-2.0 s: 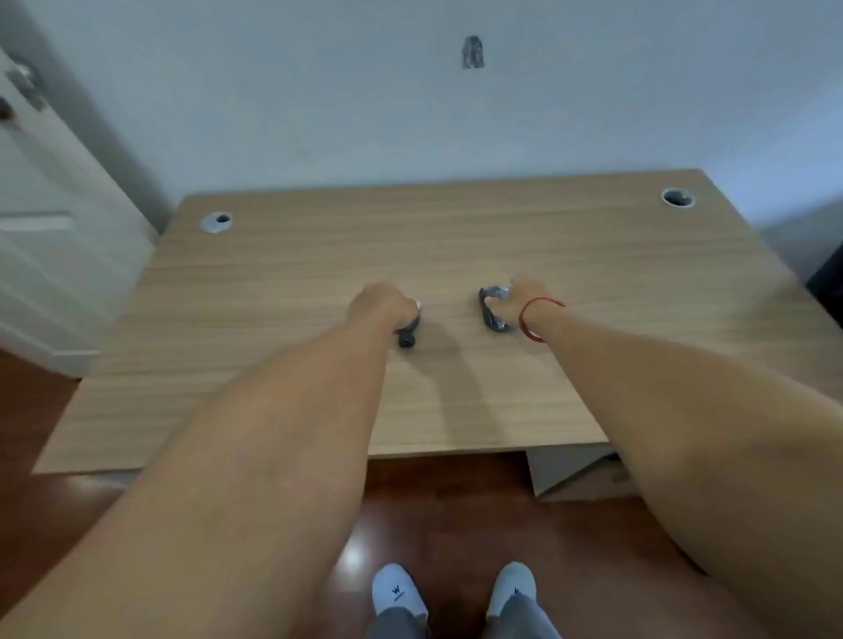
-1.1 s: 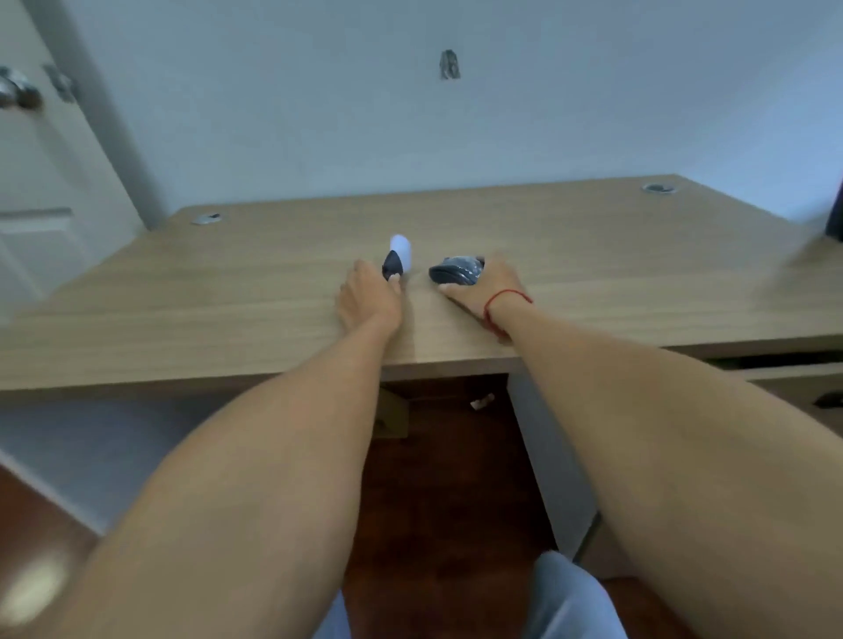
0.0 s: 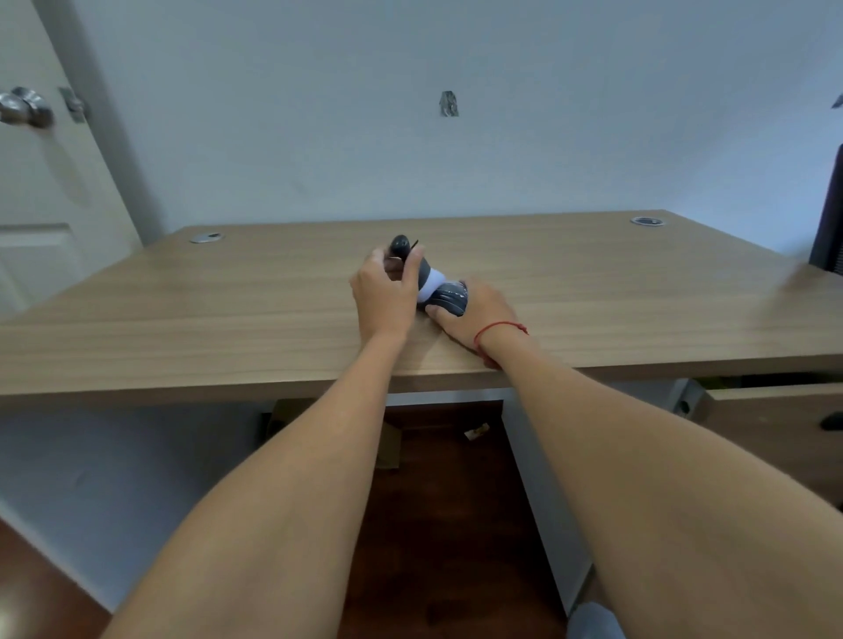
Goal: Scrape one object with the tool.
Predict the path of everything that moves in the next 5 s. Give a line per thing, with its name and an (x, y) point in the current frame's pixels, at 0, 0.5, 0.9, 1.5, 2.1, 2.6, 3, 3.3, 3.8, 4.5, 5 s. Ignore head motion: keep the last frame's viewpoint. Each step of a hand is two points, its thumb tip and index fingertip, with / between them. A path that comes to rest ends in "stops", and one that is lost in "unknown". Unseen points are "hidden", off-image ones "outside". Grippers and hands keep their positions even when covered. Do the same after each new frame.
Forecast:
black brush with white bristles: (418, 267) (420, 269) (423, 269) (400, 273) (405, 272) (407, 271) (416, 267) (421, 267) (420, 274) stops
left hand: (418, 243)/(406, 254) (414, 247)/(405, 259) (417, 251)/(408, 259) (394, 259)/(387, 269) (402, 260)/(394, 267) (404, 260)/(399, 265) (411, 253)/(406, 263) (415, 251)/(409, 261) (418, 256)/(411, 268) (412, 256)/(404, 262) (412, 260)/(404, 269)
right hand: (429, 310)/(451, 299) (432, 307)/(452, 298) (431, 305)/(451, 298) (435, 311)/(460, 270) (456, 312)/(467, 260) (488, 303)/(487, 269) (457, 268)/(481, 287) (421, 300)/(474, 290) (426, 307)/(473, 284) (425, 309)/(478, 267) (427, 308)/(477, 265)

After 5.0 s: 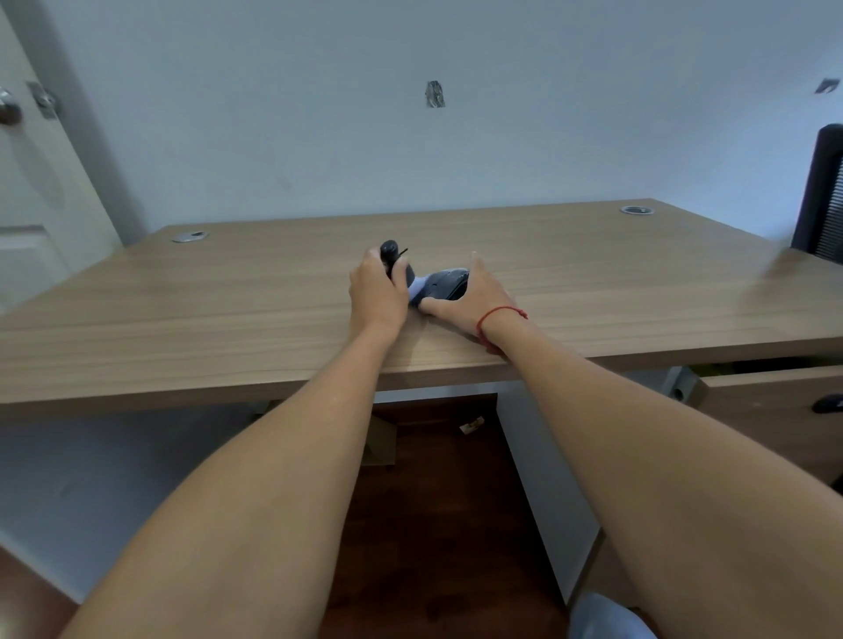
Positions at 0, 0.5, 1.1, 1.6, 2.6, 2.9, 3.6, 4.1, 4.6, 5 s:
black brush with white bristles: (403, 270) (415, 263) (396, 266) (407, 263) (407, 260) (406, 256) (410, 262) (421, 257) stops
left hand: (400, 254)/(392, 264) (412, 250)/(405, 257) (390, 250)/(382, 259) (404, 252)/(394, 259) (398, 239)/(394, 257) (404, 243)/(397, 254) (408, 253)/(399, 260) (413, 240)/(409, 258) (417, 247)/(410, 264) (414, 252)/(404, 261)
right hand: (418, 302)/(467, 258) (414, 299)/(472, 256) (426, 300)/(461, 276) (425, 300)/(453, 282) (424, 295)/(441, 294) (424, 294)/(442, 293) stops

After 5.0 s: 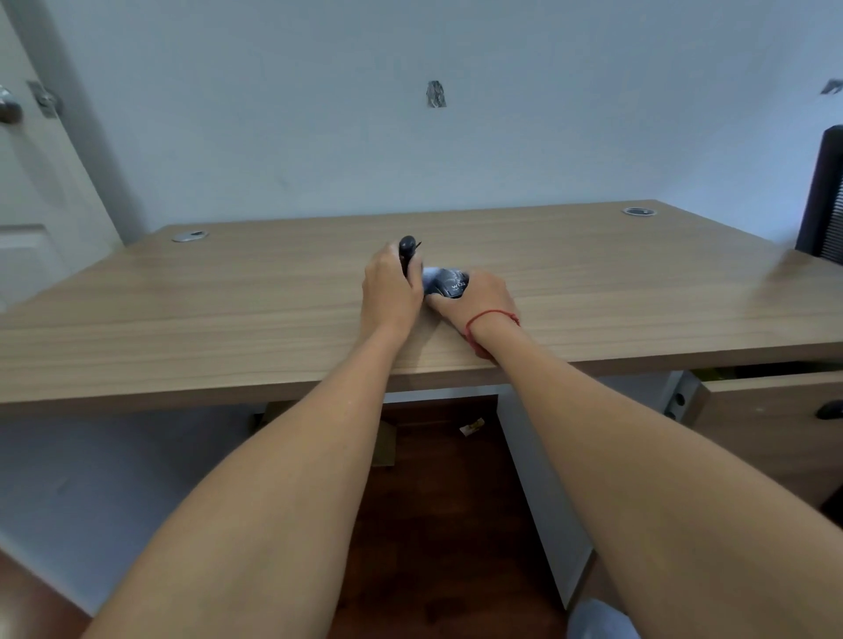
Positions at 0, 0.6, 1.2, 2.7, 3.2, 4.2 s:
black brush with white bristles: (415, 262) (406, 261) (379, 261) (433, 255) (426, 254) (424, 254)
dark gray computer mouse: (448, 283) (444, 287) (430, 292) (463, 271) (457, 278) (455, 284)
left hand: (412, 253)/(402, 262) (399, 246)/(390, 257) (375, 251)/(366, 258) (429, 241)/(421, 255) (427, 244)/(418, 259) (421, 236)/(412, 252)
right hand: (429, 296)/(446, 292) (433, 304)/(444, 284) (431, 310)/(445, 265) (428, 289)/(478, 250) (423, 301)/(453, 282) (425, 309)/(449, 289)

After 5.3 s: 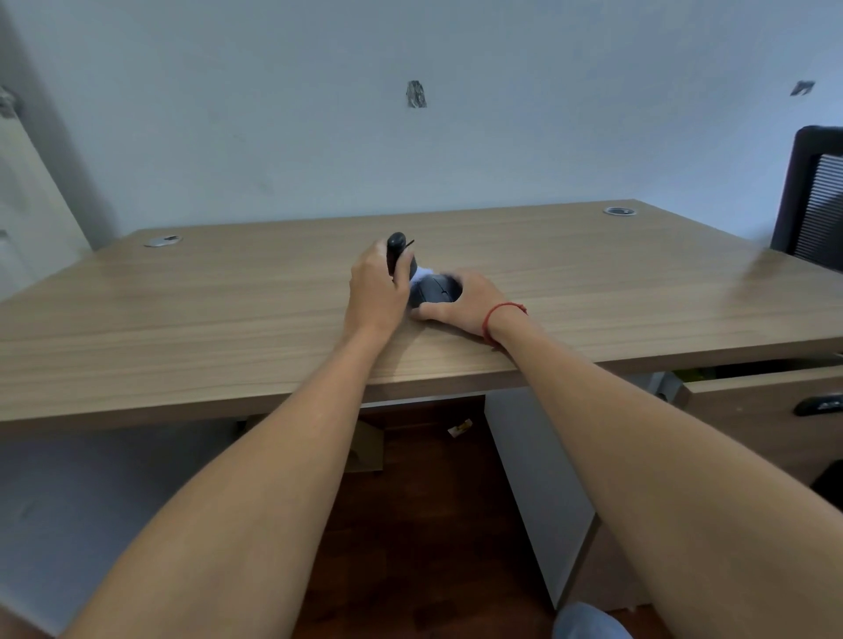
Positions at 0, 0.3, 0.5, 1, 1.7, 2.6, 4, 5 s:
black brush with white bristles: (406, 262) (407, 255) (394, 262) (392, 261) (401, 286) (395, 278) (409, 271) (395, 279)
left hand: (403, 247)/(395, 261) (403, 241)/(396, 249) (392, 247)/(382, 261) (390, 242)/(386, 264) (399, 265)/(396, 276) (397, 252)/(389, 274) (421, 261)/(395, 285) (386, 251)/(379, 273)
right hand: (411, 312)/(430, 293) (411, 311)/(439, 283) (410, 310)/(438, 285) (412, 294)/(437, 265) (433, 273)/(440, 264) stops

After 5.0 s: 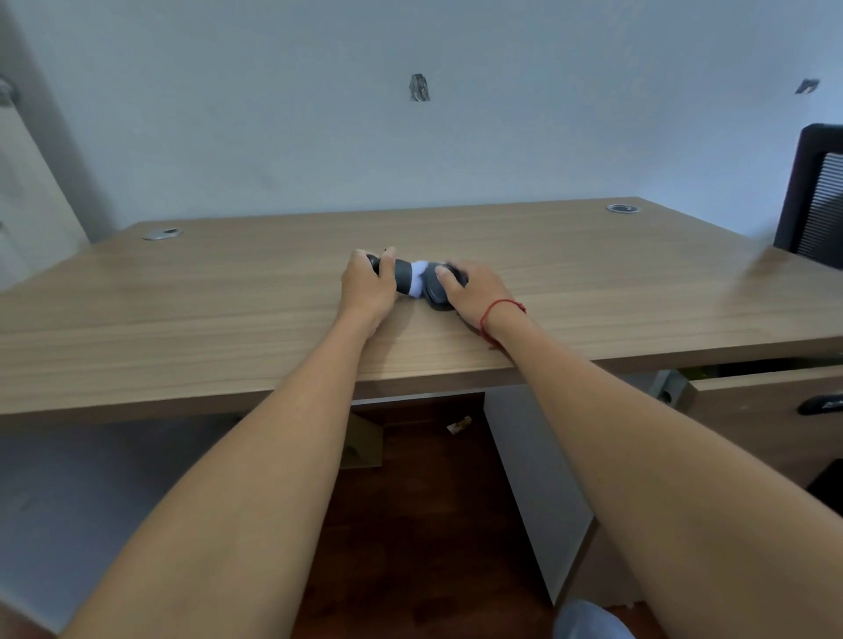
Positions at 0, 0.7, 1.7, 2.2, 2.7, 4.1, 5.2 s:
black brush with white bristles: (399, 274) (399, 262) (399, 259) (387, 261) (379, 270) (410, 261) (432, 245)
dark gray computer mouse: (443, 286) (443, 278) (440, 281) (435, 281) (423, 289) (442, 287) (436, 292)
left hand: (390, 246)/(383, 268) (403, 251)/(384, 257) (391, 237)/(376, 254) (378, 235)/(366, 253) (370, 247)/(363, 266) (418, 240)/(401, 256) (438, 224)/(416, 246)
right hand: (440, 270)/(443, 264) (414, 289)/(436, 284) (423, 290)/(440, 271) (426, 292)/(449, 256) (441, 308)/(443, 265) (413, 298)/(459, 250) (412, 302)/(440, 263)

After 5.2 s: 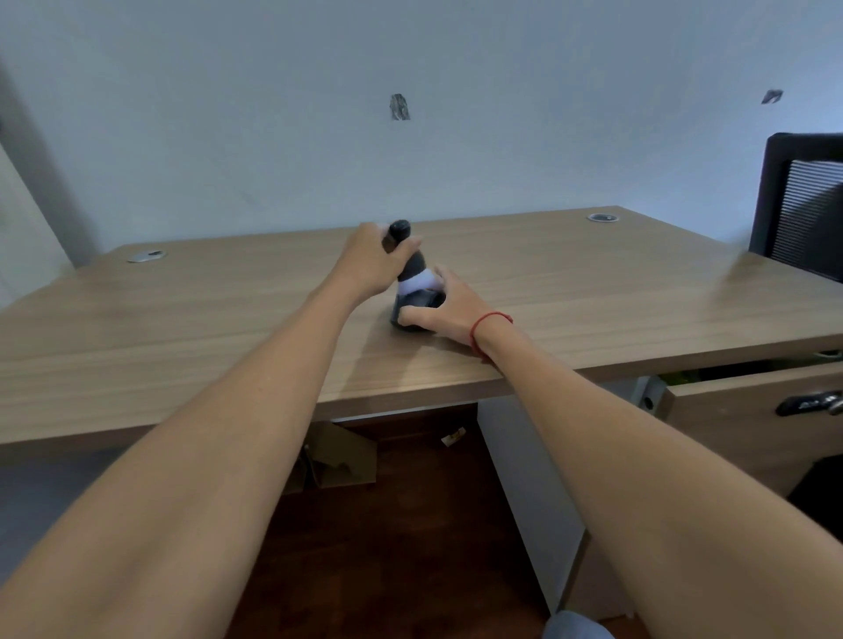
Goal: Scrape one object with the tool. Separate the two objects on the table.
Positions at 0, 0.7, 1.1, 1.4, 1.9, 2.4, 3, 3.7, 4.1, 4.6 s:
black brush with white bristles: (411, 261) (375, 287) (375, 285) (382, 277) (378, 286) (381, 280) (382, 266) (411, 265) (424, 268) (409, 260)
left hand: (416, 240)/(395, 262) (379, 266)/(367, 284) (375, 258)/(371, 283) (368, 251)/(375, 274) (378, 262)/(372, 287) (379, 257)/(370, 285) (387, 248)/(369, 269) (425, 259)/(413, 259) (440, 255)/(434, 261) (424, 253)/(418, 259)
right hand: (392, 317)/(421, 277) (393, 314)/(410, 284) (412, 289)/(407, 281) (415, 280)/(407, 286) (413, 278)/(414, 303) (413, 275)/(406, 295) (393, 310)/(435, 267) (387, 313)/(429, 263) (387, 312)/(424, 271) (386, 311)/(432, 256)

